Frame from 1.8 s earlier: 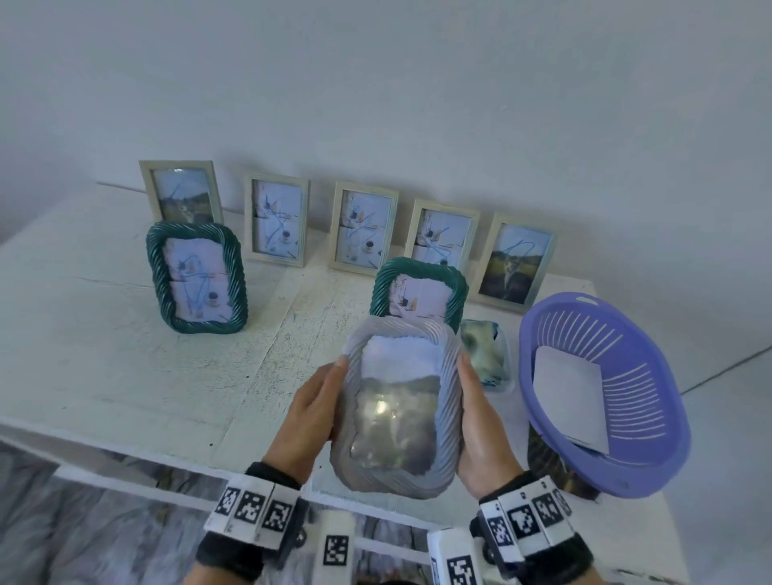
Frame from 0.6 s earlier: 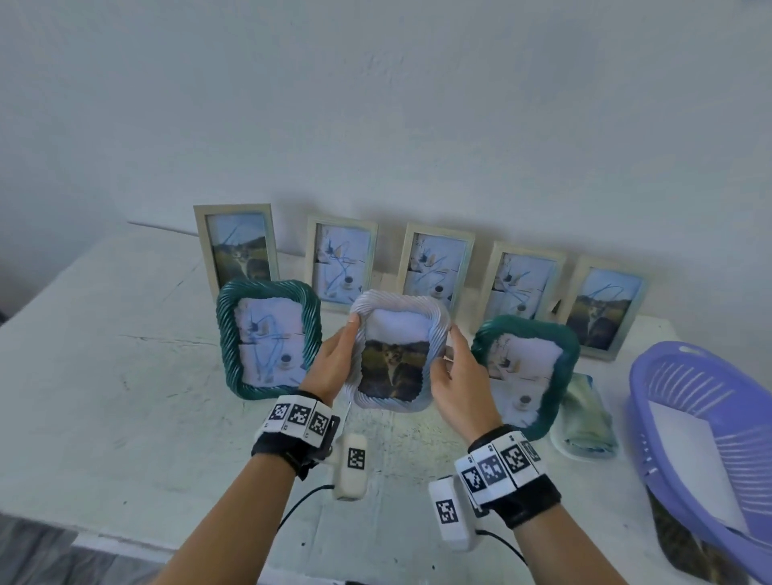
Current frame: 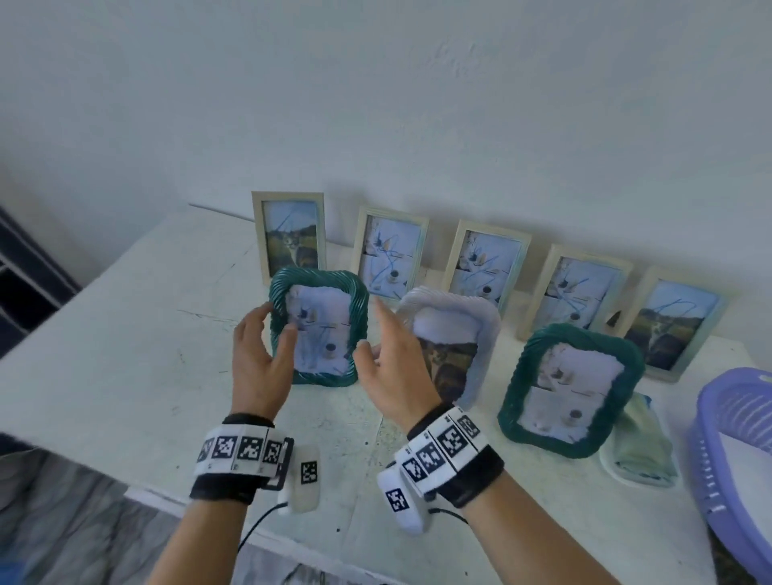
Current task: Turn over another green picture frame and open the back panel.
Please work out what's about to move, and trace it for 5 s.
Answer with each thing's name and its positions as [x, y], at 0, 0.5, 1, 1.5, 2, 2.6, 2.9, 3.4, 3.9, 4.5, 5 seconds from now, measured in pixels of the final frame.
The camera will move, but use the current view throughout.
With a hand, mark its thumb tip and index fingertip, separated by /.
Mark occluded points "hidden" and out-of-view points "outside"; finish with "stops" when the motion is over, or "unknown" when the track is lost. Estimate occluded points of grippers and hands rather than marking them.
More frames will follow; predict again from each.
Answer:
green rope-pattern picture frame: [318, 327] [355, 395] [544, 521] [566, 556] [527, 547] [513, 543] [512, 539] [513, 542] [514, 541] [523, 549] [523, 552]
pale still-life collage photo: [318, 329] [355, 394] [542, 517] hidden hidden hidden hidden hidden hidden hidden hidden
left hand: [290, 328]/[276, 307] [318, 388]/[306, 358] [575, 546]/[503, 478] [609, 567]/[558, 512] [478, 503]/[476, 516] [474, 502]/[467, 456] [472, 499]/[472, 461] [480, 476]/[466, 458] [483, 457]/[464, 462] [523, 582]/[472, 466] [522, 579]/[475, 463]
right hand: [361, 340]/[372, 296] [408, 368]/[406, 353] [610, 509]/[601, 491] [645, 514]/[604, 518] [587, 538]/[575, 547] [577, 518]/[553, 472] [584, 541]/[558, 499] [550, 545]/[545, 505] [551, 547]/[545, 503] outside outside

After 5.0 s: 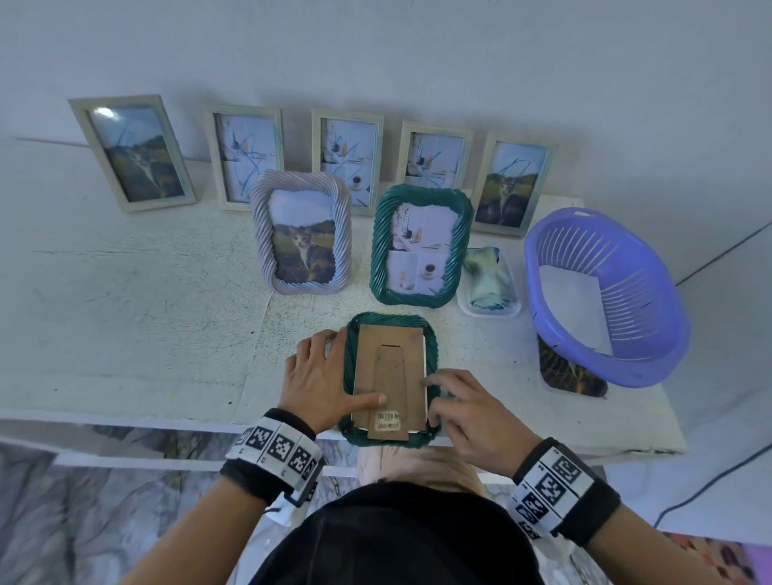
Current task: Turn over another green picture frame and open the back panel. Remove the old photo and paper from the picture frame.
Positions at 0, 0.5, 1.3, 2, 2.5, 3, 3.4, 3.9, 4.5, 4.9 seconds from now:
brown cardboard back panel: [390, 380] [390, 381] [389, 379] [486, 365] [477, 377] [490, 383] stops
pale still-life collage photo: hidden hidden hidden [392, 379] [392, 379] [392, 375] [394, 363] [448, 343] [558, 401] [567, 413]
left hand: [387, 397]/[349, 326] [363, 418]/[343, 337] [352, 414]/[355, 363] [352, 414]/[353, 363] [352, 414]/[353, 362] [352, 414]/[353, 362] [351, 413]/[354, 360] [351, 413]/[354, 363] [460, 348]/[468, 324] [546, 324]/[551, 305]
right hand: [447, 416]/[439, 426] [428, 402]/[401, 391] [366, 384]/[400, 361] [502, 365]/[487, 345] [460, 390]/[469, 372] [381, 435]/[388, 404] [396, 405]/[381, 377] [472, 389]/[457, 359] [581, 459]/[574, 417] [585, 480]/[580, 440]

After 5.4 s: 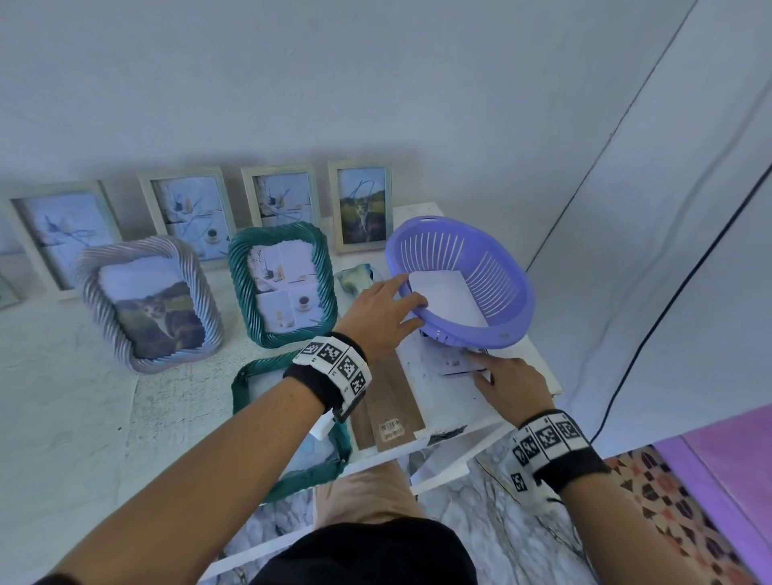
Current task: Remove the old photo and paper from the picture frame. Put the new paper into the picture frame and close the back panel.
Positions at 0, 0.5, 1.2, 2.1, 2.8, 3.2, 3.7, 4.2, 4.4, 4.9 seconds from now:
brown cardboard back panel: [386, 404] [386, 404] [386, 404] [386, 404] [386, 404] [386, 404] [386, 404] [386, 404] [366, 394] [350, 393]
white rounded paper with printed picture: [446, 298] [446, 298] [445, 308] [376, 266] [283, 409] [284, 418] stops
purple plastic basket: [460, 282] [456, 285] [420, 296] stops
left hand: [419, 318]/[421, 299] [421, 341]/[418, 314] [424, 337]/[416, 317] [336, 276]/[336, 255] [252, 419]/[247, 414] [254, 425]/[246, 419] [254, 424]/[246, 397] [245, 424]/[238, 402] [241, 431]/[239, 410] [242, 434]/[241, 417]
right hand: [476, 370]/[462, 349] [570, 287]/[568, 287] [443, 305]/[433, 279] [393, 214]/[372, 204] [316, 400]/[319, 389] [315, 406]/[323, 397] [316, 406]/[311, 384] [338, 384]/[346, 367] [363, 390]/[396, 373] [343, 398]/[375, 383]

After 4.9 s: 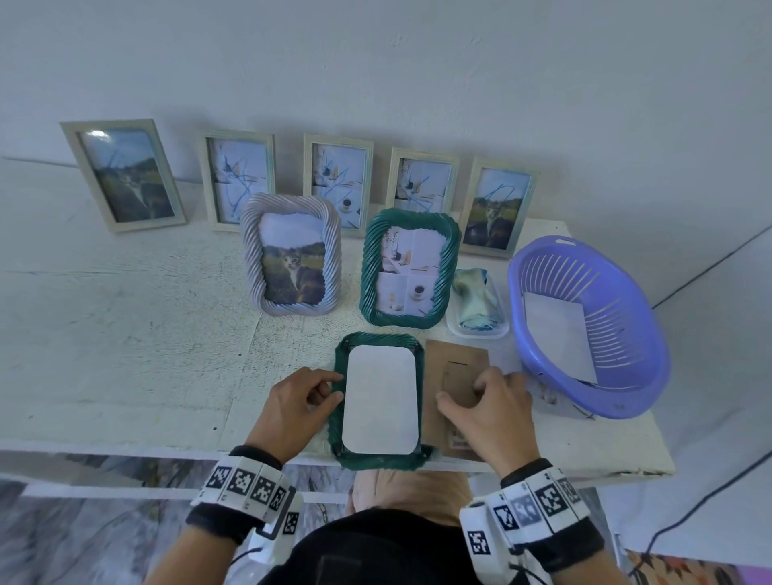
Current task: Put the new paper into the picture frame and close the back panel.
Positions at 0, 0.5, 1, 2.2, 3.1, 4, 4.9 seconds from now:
brown cardboard back panel: [455, 397] [377, 400] stops
left hand: [337, 397]/[340, 381] [340, 397]/[345, 383] [340, 397]/[346, 383] [385, 456]/[388, 414] stops
right hand: [438, 397]/[472, 393] [359, 397]/[400, 365] [358, 399]/[400, 357] [419, 450]/[420, 445] [419, 444]/[429, 444] [443, 460]/[420, 443] [421, 455]/[425, 458]

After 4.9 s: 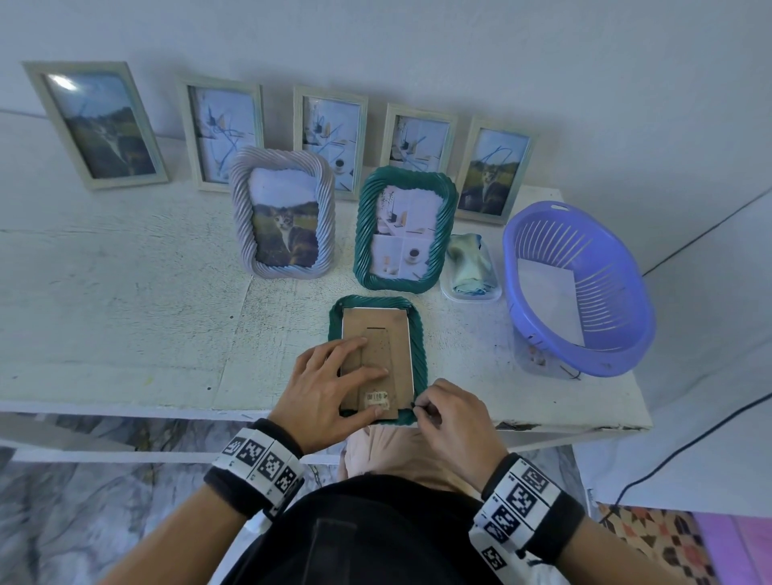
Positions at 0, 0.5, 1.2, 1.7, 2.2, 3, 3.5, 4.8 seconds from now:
left hand: [382, 413]/[383, 375] [363, 383]/[376, 360] [330, 424]/[340, 404] [342, 417]/[333, 411] [339, 413]/[338, 409] [393, 358]/[391, 332] [389, 363]/[385, 341] [351, 321]/[348, 311]
right hand: [415, 412]/[419, 415] [386, 418]/[388, 388] [376, 426]/[379, 393] [377, 426]/[372, 388] [377, 426]/[367, 393] [415, 331]/[411, 314] [426, 328]/[409, 313] [387, 359]/[389, 327]

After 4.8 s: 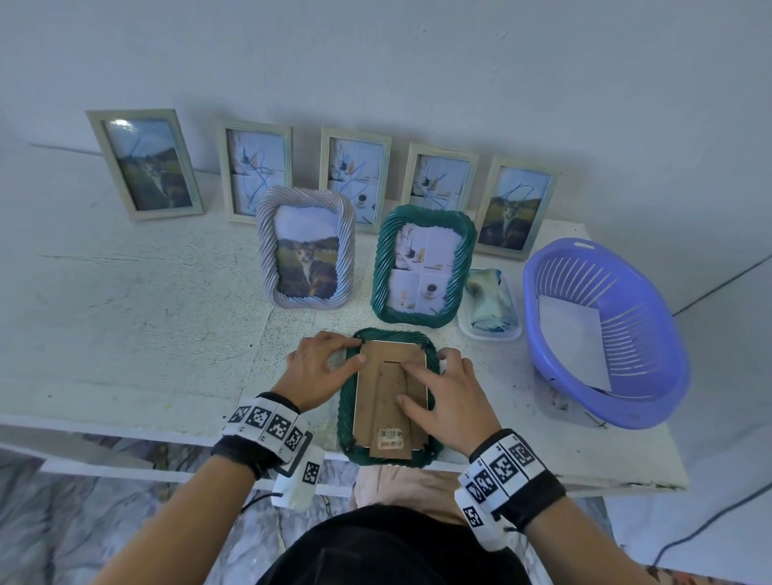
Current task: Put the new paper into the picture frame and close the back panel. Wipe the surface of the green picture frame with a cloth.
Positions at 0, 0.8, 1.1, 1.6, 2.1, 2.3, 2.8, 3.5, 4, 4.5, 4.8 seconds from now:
green rope-pattern picture frame: [391, 397] [411, 379] [414, 386] [401, 396] stops
white rounded paper with printed picture: hidden [408, 378] [413, 384] [401, 393] stops
light green cloth: [489, 300] [489, 300] [489, 300] [489, 300] [489, 281] [486, 282] [443, 339] [394, 380] [394, 386] [400, 388] [406, 375]
left hand: [365, 356]/[363, 344] [391, 337]/[399, 327] [366, 393]/[371, 367] [357, 406]/[365, 371] [357, 406]/[364, 371] [357, 406]/[364, 371] [366, 398]/[367, 357] [367, 405]/[380, 346] stops
right hand: [400, 397]/[404, 362] [430, 363]/[426, 355] [453, 378]/[450, 387] [436, 392]/[452, 400] [472, 306]/[481, 276] [482, 301]/[483, 286] [448, 356]/[440, 329] [395, 397]/[381, 382] [398, 395]/[384, 384] [408, 392]/[393, 382] [410, 383]/[398, 371]

